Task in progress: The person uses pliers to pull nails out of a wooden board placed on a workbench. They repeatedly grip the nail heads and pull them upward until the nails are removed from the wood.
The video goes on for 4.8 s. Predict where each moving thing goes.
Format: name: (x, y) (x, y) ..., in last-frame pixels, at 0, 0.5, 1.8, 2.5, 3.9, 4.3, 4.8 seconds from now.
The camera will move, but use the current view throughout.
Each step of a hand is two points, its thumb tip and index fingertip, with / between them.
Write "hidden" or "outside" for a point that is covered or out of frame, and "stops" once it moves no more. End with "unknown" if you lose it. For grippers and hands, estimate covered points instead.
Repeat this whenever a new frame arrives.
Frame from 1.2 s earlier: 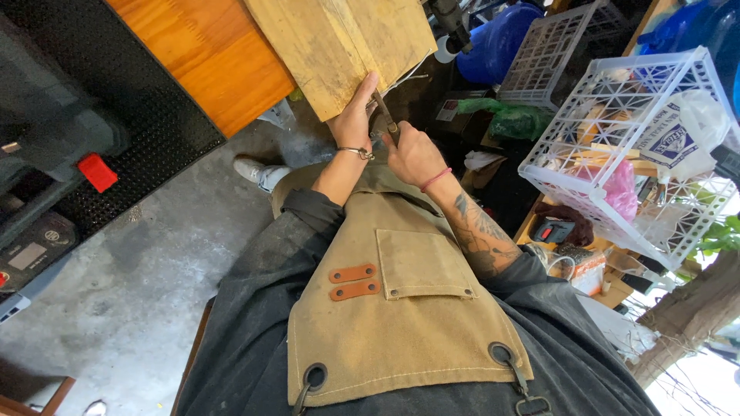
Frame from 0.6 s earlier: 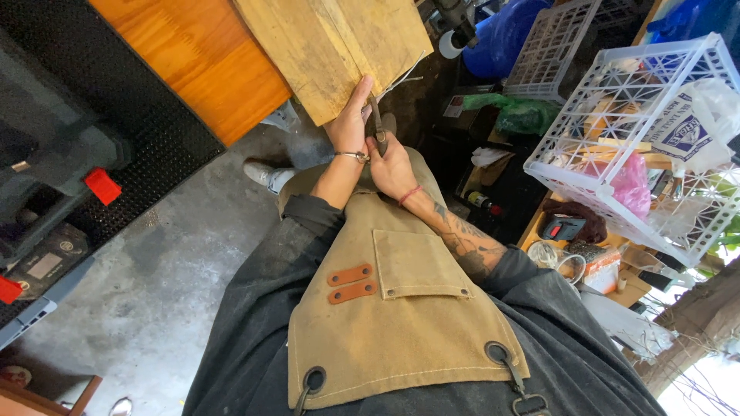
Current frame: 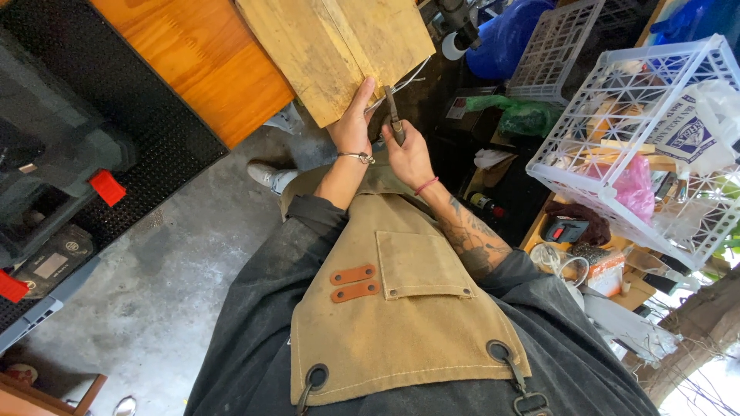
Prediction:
wooden board: (326, 31) (344, 28) (336, 14) (299, 3) outside outside outside
metal pliers: (394, 117) (392, 121) (396, 120) (393, 116) (379, 126) (372, 135) (373, 133)
left hand: (378, 78)/(348, 79) (378, 78)/(351, 72) (339, 70)/(341, 70) (337, 88)/(334, 94) (389, 8)/outside (387, 5)/outside (395, 3)/outside
right hand: (385, 125)/(388, 137) (382, 128)/(384, 139) (384, 123)/(383, 143) (385, 125)/(386, 143) (366, 129)/(369, 147) (357, 130)/(363, 151) (358, 132)/(358, 150)

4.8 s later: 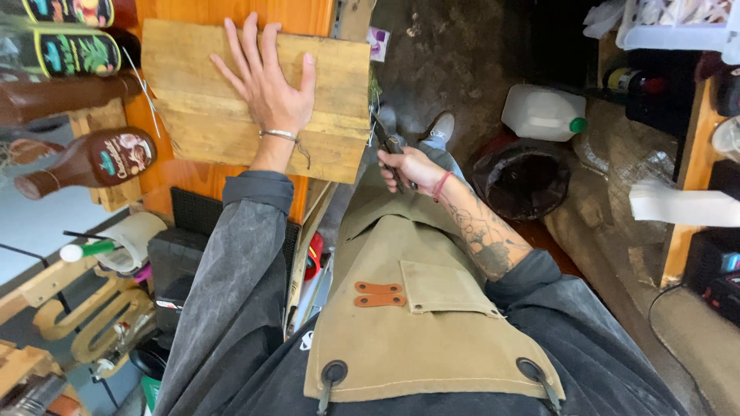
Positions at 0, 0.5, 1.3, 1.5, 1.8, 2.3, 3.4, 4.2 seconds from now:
wooden board: (257, 97) (250, 95) (277, 85) (290, 84) (293, 84) (286, 83) (270, 69) (235, 84)
metal pliers: (391, 143) (409, 146) (386, 139) (383, 132) (364, 129) (362, 128) (403, 127) (413, 85)
left hand: (309, 55)/(283, 25) (305, 50)/(277, 18) (335, 151)/(358, 87) (348, 149)/(358, 86) (354, 148)/(357, 88) (346, 145)/(358, 88) (367, 155)/(379, 100) (362, 136)/(358, 57)
right hand: (376, 154)/(386, 168) (411, 157)/(418, 161) (373, 144)/(375, 152) (368, 127)/(370, 132) (353, 139)/(353, 128) (339, 135)/(349, 127) (408, 146)/(410, 123) (424, 76)/(408, 56)

